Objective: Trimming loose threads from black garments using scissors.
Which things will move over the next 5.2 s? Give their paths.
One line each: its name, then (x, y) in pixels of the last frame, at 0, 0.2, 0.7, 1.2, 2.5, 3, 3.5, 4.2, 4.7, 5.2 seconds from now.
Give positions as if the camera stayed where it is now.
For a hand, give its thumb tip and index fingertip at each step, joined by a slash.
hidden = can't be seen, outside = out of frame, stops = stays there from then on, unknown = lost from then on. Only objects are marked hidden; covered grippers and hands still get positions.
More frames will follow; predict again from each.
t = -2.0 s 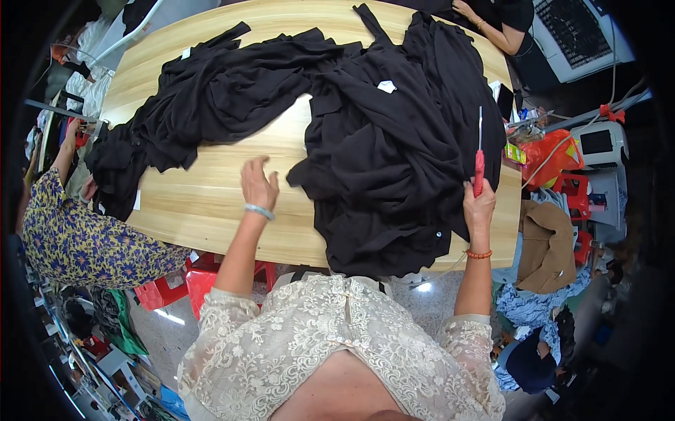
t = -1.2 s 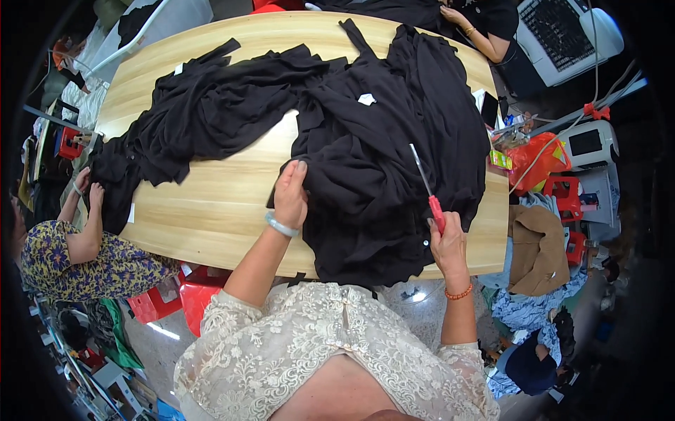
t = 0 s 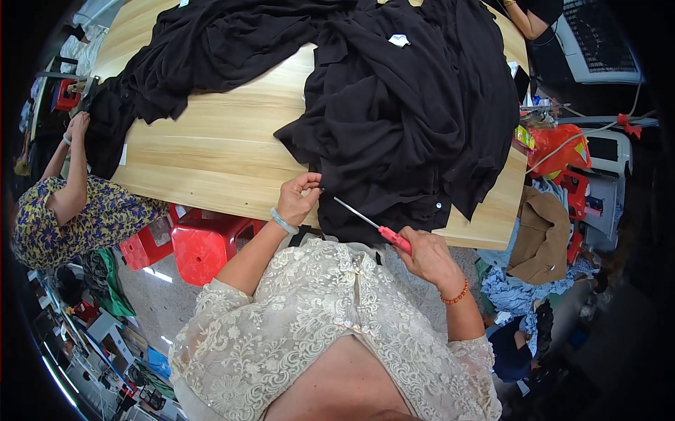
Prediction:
red-handled air blow gun with metal nozzle: (385, 232) (382, 229) (389, 216) (380, 206) (454, 171) (454, 175) (447, 193) (372, 197) (369, 200) (387, 205)
black garment: (369, 116) (369, 114) (369, 113) (371, 108) (265, 13) (246, 23) stops
black garment: hidden hidden hidden hidden (373, 124) (373, 124) (367, 115) (367, 103) (372, 101) (375, 116)
left hand: (319, 190)/(323, 181) (321, 195)/(326, 185) (314, 149)/(319, 152) (313, 141)/(319, 149) outside (345, 201)/(346, 169) (297, 146)/(305, 131) (319, 156)/(315, 149) (321, 157)/(318, 160) (350, 198)/(334, 198)
right hand: (399, 246)/(405, 239) (396, 247)/(403, 239) (397, 232)/(399, 219) (388, 221)/(394, 212) (443, 187)/(449, 177) (445, 186)/(452, 194) (439, 200)/(445, 211) (384, 216)/(393, 208) (377, 222)/(391, 215) (391, 224)/(404, 215)

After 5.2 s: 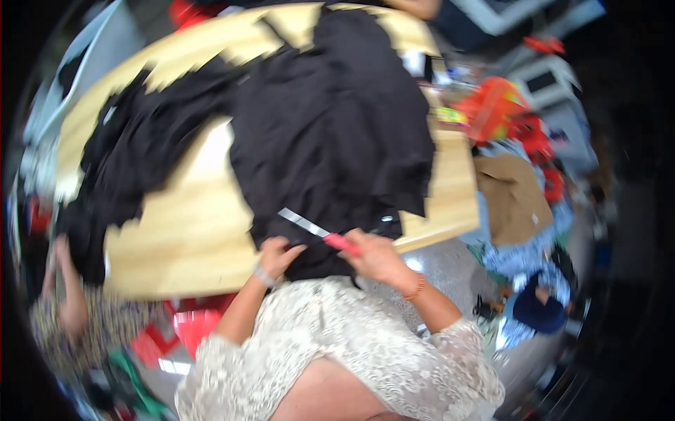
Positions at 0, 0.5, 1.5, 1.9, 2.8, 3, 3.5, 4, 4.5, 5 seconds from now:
red-handled air blow gun with metal nozzle: (331, 239) (336, 229) (312, 228) (327, 231) (303, 238) (300, 239) (298, 243) (294, 245) (361, 213) (378, 205)
black garment: (301, 163) (299, 159) (275, 142) (280, 145) (279, 143) (283, 139) (275, 143) (276, 142) (215, 110) (148, 136)
left hand: (301, 245)/(289, 250) (252, 209)/(270, 214) (228, 193)/(236, 191) (238, 177)/(238, 168) (208, 224)/(212, 210) (209, 226)/(211, 219) (204, 224)/(206, 215) (211, 226)/(213, 216) (103, 148)/(105, 140) (220, 213)/(218, 206)
right hand: (341, 254)/(351, 241) (346, 241)/(350, 230) (324, 245)/(334, 235) (338, 248)/(347, 241) (317, 247)/(315, 234) (315, 247)/(313, 235) (315, 253)/(317, 243) (311, 257)/(317, 246) (361, 228)/(365, 219) (376, 218)/(385, 216)

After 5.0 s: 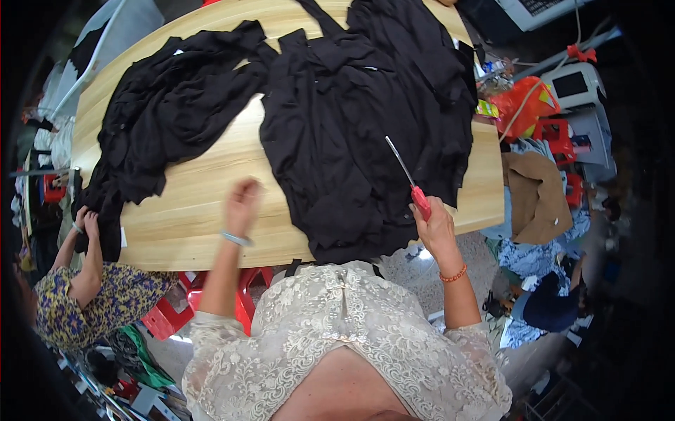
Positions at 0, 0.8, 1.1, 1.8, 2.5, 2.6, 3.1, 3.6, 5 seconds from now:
red-handled air blow gun with metal nozzle: (417, 193) (449, 205) (443, 205) (364, 148) (339, 162) (342, 161) (349, 162) (352, 161) (314, 235)
black garment: (364, 137) (364, 131) (345, 126) (300, 137) (290, 153) (288, 154) (270, 153) (278, 152) (271, 165)
left hand: (251, 187)/(248, 180) (378, 164)/(396, 146) (328, 183)/(338, 164) (242, 194)/(249, 174) (302, 225)/(303, 214) (295, 227)/(296, 219) (201, 210)/(191, 209) (220, 221)/(208, 215) (253, 228)/(252, 226)
right hand: (414, 206)/(422, 204) (442, 215)/(442, 223) (438, 214)/(438, 223) (368, 169)/(376, 167) (337, 190)/(348, 180) (339, 190)/(349, 178) (347, 187)/(354, 177) (354, 186)/(355, 178) (327, 247)/(335, 233)

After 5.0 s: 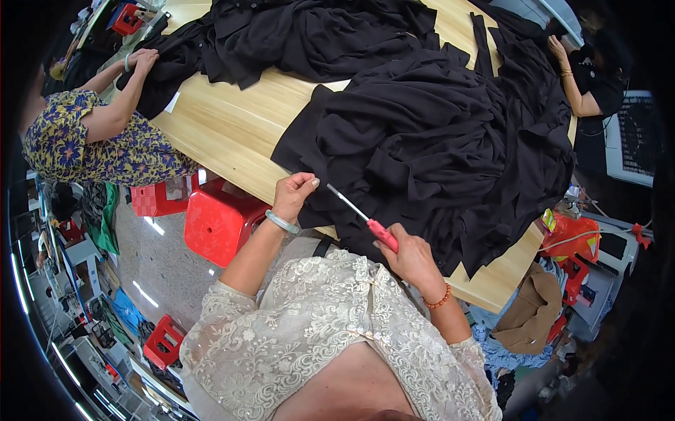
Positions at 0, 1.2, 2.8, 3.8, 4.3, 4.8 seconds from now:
red-handled air blow gun with metal nozzle: (373, 225) (385, 230) (453, 225) (460, 217) (456, 222) (433, 220)
black garment: (385, 142) (388, 149) (313, 3) (304, 18) stops
black garment: hidden hidden (456, 169) (424, 112) (436, 114) (431, 124)
left hand: (320, 180)/(320, 178) (304, 211)/(309, 201) outside (300, 80)/(296, 76) (405, 150)/(413, 127) (367, 151)/(371, 138)
right hand: (379, 244)/(392, 236) (391, 246)/(399, 234) (445, 238)/(454, 234) (450, 225)/(453, 236) (453, 233)/(466, 235) (435, 234)/(444, 228)

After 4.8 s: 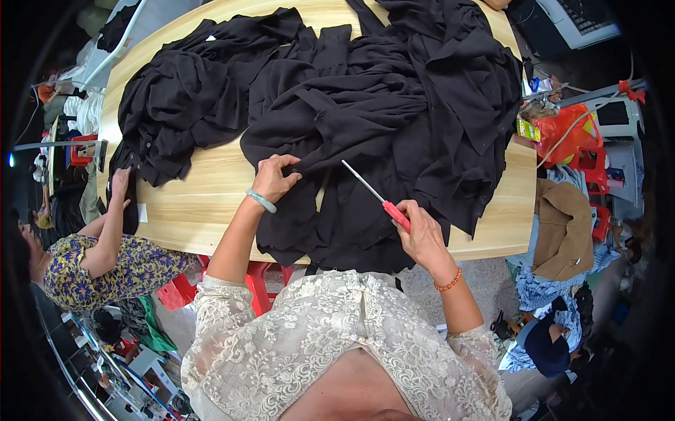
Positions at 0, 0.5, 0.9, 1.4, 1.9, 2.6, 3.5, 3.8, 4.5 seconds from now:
red-handled air blow gun with metal nozzle: (388, 207) (351, 212) (365, 212) (384, 208) (385, 202) (412, 188) (365, 196) (390, 185) (330, 205)
black garment: (332, 121) (324, 127) (330, 114) (336, 112) (329, 110) (155, 79) (180, 140) stops
black garment: hidden hidden hidden hidden hidden (370, 175) (333, 175) (329, 177) (331, 158)
left hand: (299, 176)/(297, 162) (293, 182)/(290, 177) (313, 174)/(307, 154) (320, 149)/(320, 156) (317, 149)/(314, 158) (131, 110)/(131, 115) (379, 261)/(378, 252) (348, 259)/(342, 226) (320, 237)/(321, 220)
right hand: (398, 220)/(404, 209) (366, 228)/(371, 215) (379, 227)/(379, 212) (392, 222)/(397, 210) (391, 218)/(398, 207) (410, 204)/(416, 193) (361, 222)/(377, 226) (382, 215)/(394, 224) (343, 232)/(340, 214)

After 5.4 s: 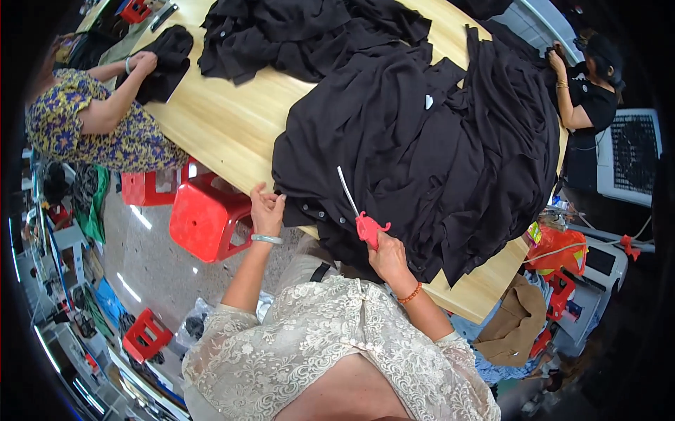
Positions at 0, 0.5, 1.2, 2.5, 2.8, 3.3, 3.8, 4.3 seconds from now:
red-handled air blow gun with metal nozzle: (364, 222) (376, 228) (376, 232) (391, 259) (420, 239) (407, 220) (381, 235) (372, 239)
black garment: (359, 153) (364, 152) (360, 153) (357, 148) (359, 142) (327, 54) stops
left hand: (282, 196)/(266, 183) (298, 189)/(302, 191) (324, 207)/(327, 203) (340, 224)/(342, 228) (340, 165)/(336, 171) (281, 143)/(282, 151) (322, 212)/(317, 212) (323, 214)/(322, 213)
right hand: (369, 239)/(375, 238) (389, 244)/(394, 226) (382, 247)/(387, 236) (400, 273)/(406, 264) (418, 254)/(422, 246) (406, 233)/(411, 226) (389, 248)/(390, 238) (382, 255)/(391, 248)

